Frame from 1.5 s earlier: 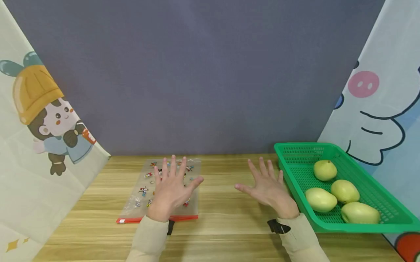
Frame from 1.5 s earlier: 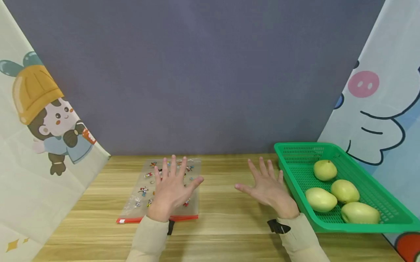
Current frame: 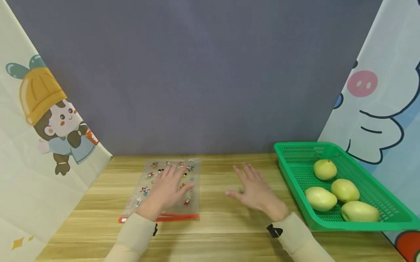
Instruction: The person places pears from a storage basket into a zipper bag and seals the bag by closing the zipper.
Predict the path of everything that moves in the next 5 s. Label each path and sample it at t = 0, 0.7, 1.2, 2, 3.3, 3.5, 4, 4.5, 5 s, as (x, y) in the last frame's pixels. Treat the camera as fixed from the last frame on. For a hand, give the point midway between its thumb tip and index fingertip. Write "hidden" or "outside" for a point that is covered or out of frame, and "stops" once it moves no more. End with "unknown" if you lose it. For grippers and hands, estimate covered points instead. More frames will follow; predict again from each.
clear cartoon-printed bag with red zipper: (165, 189) (165, 189) (165, 189) (167, 188) (177, 187) (176, 188) (180, 190) (185, 190) (188, 189)
left hand: (190, 175) (179, 191) (170, 207) (161, 219) (182, 207) (184, 206) (191, 204) (200, 202) (205, 196)
right hand: (232, 180) (224, 185) (220, 188) (212, 194) (214, 202) (214, 201) (212, 199) (214, 195) (217, 195)

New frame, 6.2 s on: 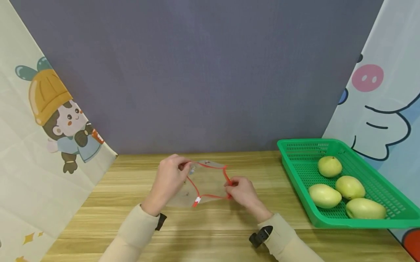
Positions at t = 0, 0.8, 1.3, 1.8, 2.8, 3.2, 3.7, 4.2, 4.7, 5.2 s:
clear cartoon-printed bag with red zipper: (199, 183) (200, 183) (203, 183) (207, 183) (210, 180) (210, 180) (211, 179) (212, 179) (214, 177) (215, 175)
left hand: (192, 166) (184, 167) (189, 171) (195, 172) (197, 169) (198, 169) (198, 170) (198, 170) (200, 169) (201, 168)
right hand: (227, 190) (236, 181) (237, 177) (236, 171) (237, 172) (237, 174) (246, 170) (259, 170) (272, 169) unknown

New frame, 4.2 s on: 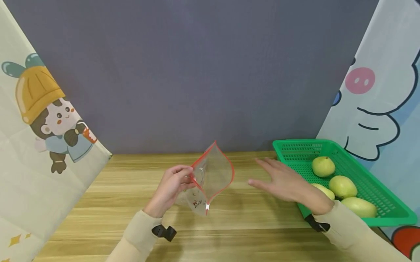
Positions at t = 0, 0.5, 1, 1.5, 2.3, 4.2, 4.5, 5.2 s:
right hand: (256, 170) (269, 169) unknown

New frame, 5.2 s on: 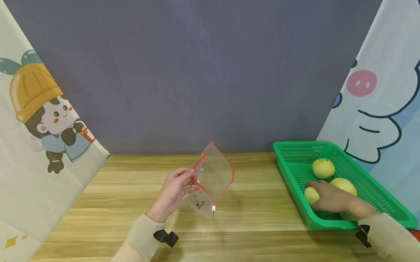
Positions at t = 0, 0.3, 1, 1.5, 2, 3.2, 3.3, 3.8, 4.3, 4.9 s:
yellow-green pear: (316, 196) (317, 192) (317, 187) (317, 185) (312, 179) (291, 170) (288, 169) (275, 166) (265, 164) (254, 162)
right hand: (313, 198) (313, 195) (313, 189) (313, 187) (308, 180) (287, 168) (284, 167) (270, 165) (261, 164) (250, 162)

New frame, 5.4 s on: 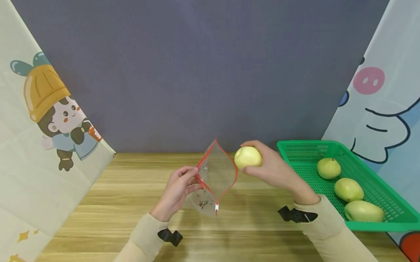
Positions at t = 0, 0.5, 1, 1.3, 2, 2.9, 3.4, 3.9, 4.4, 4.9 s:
clear cartoon-printed bag with red zipper: (213, 179) (214, 180) (214, 180) (214, 181) (212, 181) (210, 182) (208, 182) (205, 182) (207, 181) (208, 179)
yellow-green pear: (249, 159) (241, 159) (231, 161) (228, 163) (224, 169) (222, 173) (201, 194) (181, 204) stops
left hand: (200, 172) (201, 171) (203, 171) (203, 171) (202, 171) (202, 169) (201, 168) (198, 164) (199, 164) (201, 161)
right hand: (245, 159) (237, 159) (227, 161) (223, 163) (219, 170) (219, 174) (221, 169) (226, 164) (236, 163) (248, 158)

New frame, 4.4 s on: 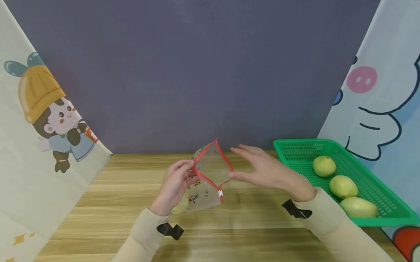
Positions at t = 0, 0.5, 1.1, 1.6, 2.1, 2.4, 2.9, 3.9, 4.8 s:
right hand: (233, 162) (245, 157) (262, 154) (277, 152) (294, 155) (305, 158) unknown

